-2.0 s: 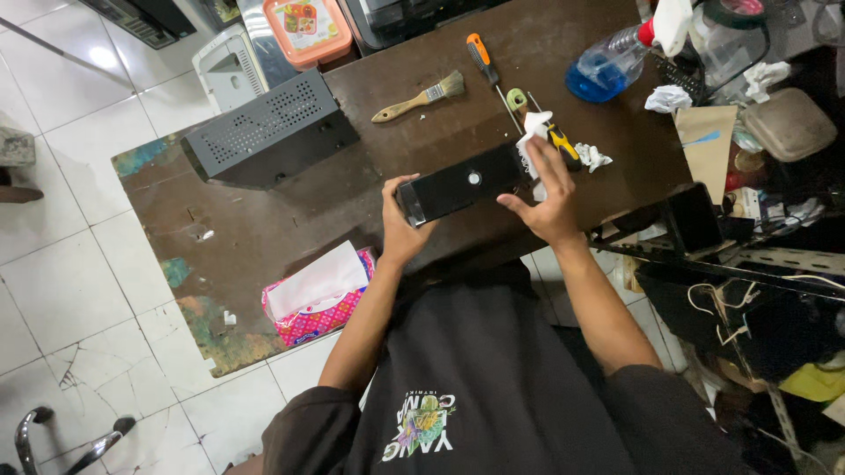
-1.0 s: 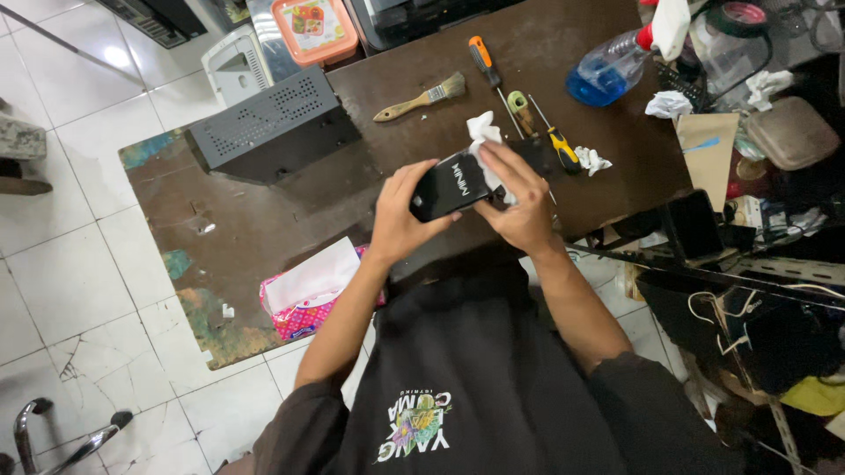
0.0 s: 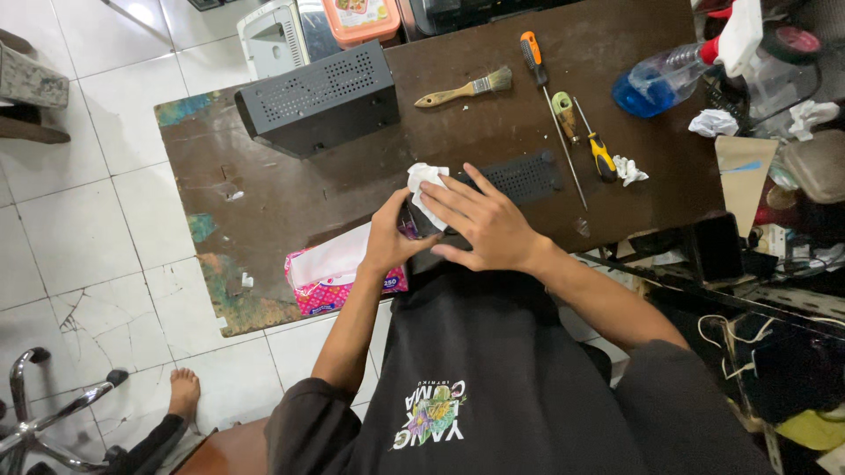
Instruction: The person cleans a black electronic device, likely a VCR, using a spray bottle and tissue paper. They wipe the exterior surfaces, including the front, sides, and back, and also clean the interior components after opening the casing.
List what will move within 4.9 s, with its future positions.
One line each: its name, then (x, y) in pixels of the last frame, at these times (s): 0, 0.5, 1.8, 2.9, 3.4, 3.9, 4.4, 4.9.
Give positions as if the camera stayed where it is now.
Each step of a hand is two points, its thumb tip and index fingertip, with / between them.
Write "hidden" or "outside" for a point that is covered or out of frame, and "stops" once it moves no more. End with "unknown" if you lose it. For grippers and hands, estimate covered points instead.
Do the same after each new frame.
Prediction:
black electronic device: (491, 189) (483, 175) (465, 162) (461, 176) (497, 200) (503, 185) (482, 178) (490, 169)
crumpled white cleaning tissue: (426, 189) (425, 185) (439, 216) (496, 202) (529, 181) (524, 144) (548, 113) (462, 164)
left hand: (445, 235)/(421, 190) (457, 223)/(427, 181) (398, 184)/(400, 156) (414, 177)/(401, 160) (472, 228)/(425, 181) (473, 231)/(435, 157) (463, 191)/(411, 150) (464, 197)/(408, 157)
right hand: (431, 249)/(418, 200) (430, 249)/(418, 194) (462, 237)/(438, 230) (470, 255)/(497, 218) (529, 241)/(535, 188) (551, 198)/(532, 152) (528, 143)/(537, 118) (476, 189)/(463, 183)

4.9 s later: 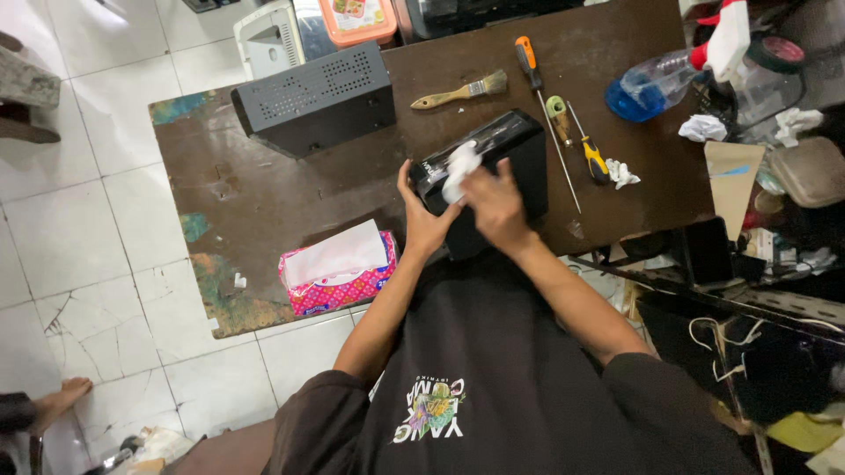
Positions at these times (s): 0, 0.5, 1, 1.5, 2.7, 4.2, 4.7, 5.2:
black electronic device: (488, 174) (490, 180) (502, 191) (513, 194) (512, 185) (510, 176) (516, 173) (518, 169)
crumpled white cleaning tissue: (461, 169) (407, 217) (569, 133) (579, 146) (559, 131) (573, 140) (574, 171) (570, 205)
left hand: (463, 201)/(407, 161) (459, 209)/(412, 172) (483, 227)/(433, 183) (485, 227)/(449, 173) (505, 213)/(469, 171) (490, 217)/(457, 178) (495, 216)/(457, 160) (582, 225)/(582, 186)
right hand: (475, 193)/(462, 188) (432, 234)/(412, 231) (583, 162)/(574, 150) (592, 153)/(583, 146) (586, 161)/(571, 145) (573, 155)/(580, 123) (577, 167)/(569, 144) (566, 215)/(570, 200)

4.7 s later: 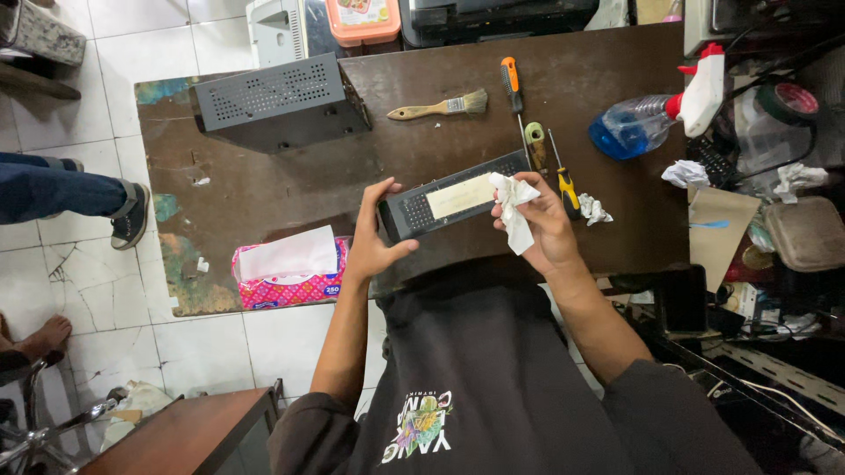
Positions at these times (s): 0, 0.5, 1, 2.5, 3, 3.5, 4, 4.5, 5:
crumpled white cleaning tissue: (514, 207) (489, 246) (481, 228) (507, 241) (506, 248) (504, 238) (495, 227) (503, 270) (502, 247)
spray bottle of blue cleaner: (648, 120) (648, 120) (648, 120) (564, 283) (568, 285) (563, 289) (631, 216) (644, 142) (637, 144)
left hand: (422, 243)/(393, 180) (497, 269)/(498, 230) (478, 236)/(490, 215) (498, 258)/(513, 213) (495, 245)/(518, 220) (492, 240)/(511, 213) (482, 233)/(499, 202) (493, 276)/(503, 252) (489, 256)/(493, 236)
right hand: (516, 204)/(514, 178) (489, 254)/(495, 239) (634, 128)/(723, 123) (538, 280)/(527, 262) (539, 283)/(527, 264) (534, 285)/(520, 267) (599, 209)/(626, 163) (642, 111)/(687, 103) (660, 168)/(733, 160)

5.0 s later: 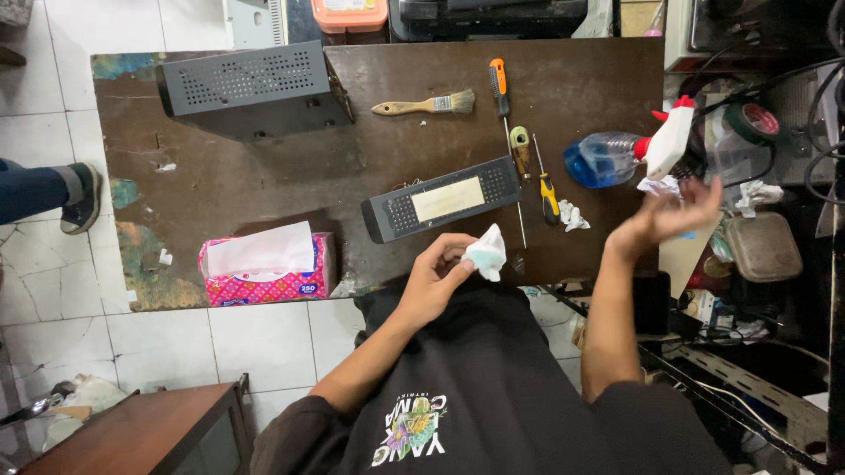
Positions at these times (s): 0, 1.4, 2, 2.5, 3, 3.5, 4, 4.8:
crumpled white cleaning tissue: (486, 253) (486, 196) (390, 189) (353, 217) (387, 207) (427, 184) (443, 186) (400, 233)
left hand: (473, 262)/(478, 241) (399, 244)/(382, 198) (399, 246)/(381, 200) (395, 239)/(382, 200) (397, 243)/(380, 197) (399, 242)/(380, 198) (398, 241)/(376, 201) (397, 240)/(375, 204)
right hand: (641, 182)/(708, 178) (474, 209)/(477, 195) (395, 204)/(390, 184) (359, 222)/(349, 209) (390, 218)/(388, 200) (426, 196)/(426, 180) (440, 200)/(441, 182) (412, 231)/(412, 227)

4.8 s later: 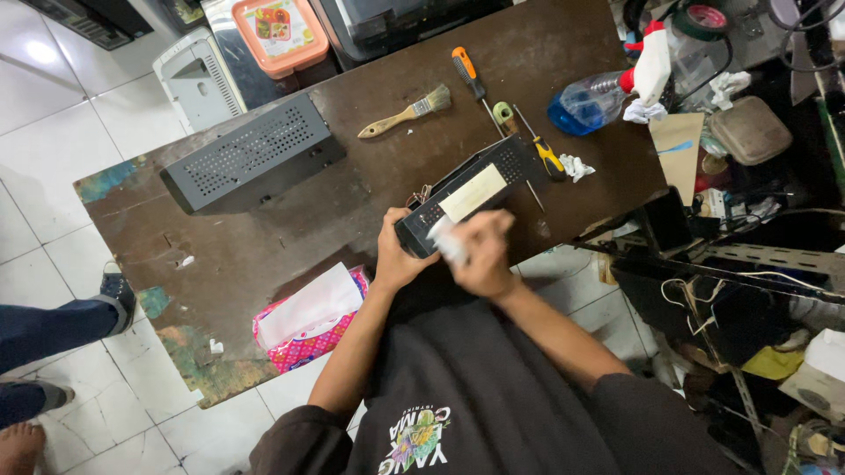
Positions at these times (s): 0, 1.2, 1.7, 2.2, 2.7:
black electronic device: (467, 197) (470, 199) (473, 198) (487, 207) (463, 216)
crumpled white cleaning tissue: (446, 239) (542, 167) (536, 161) (485, 142) (439, 149)
left hand: (442, 247)/(409, 221) (475, 254)/(452, 197) (473, 238)/(453, 179) (465, 229)/(427, 200) (432, 212)/(416, 214)
right hand: (456, 233)/(455, 229) (538, 166)/(537, 156) (541, 153)/(533, 149) (480, 143)/(470, 141) (435, 156)/(428, 149)

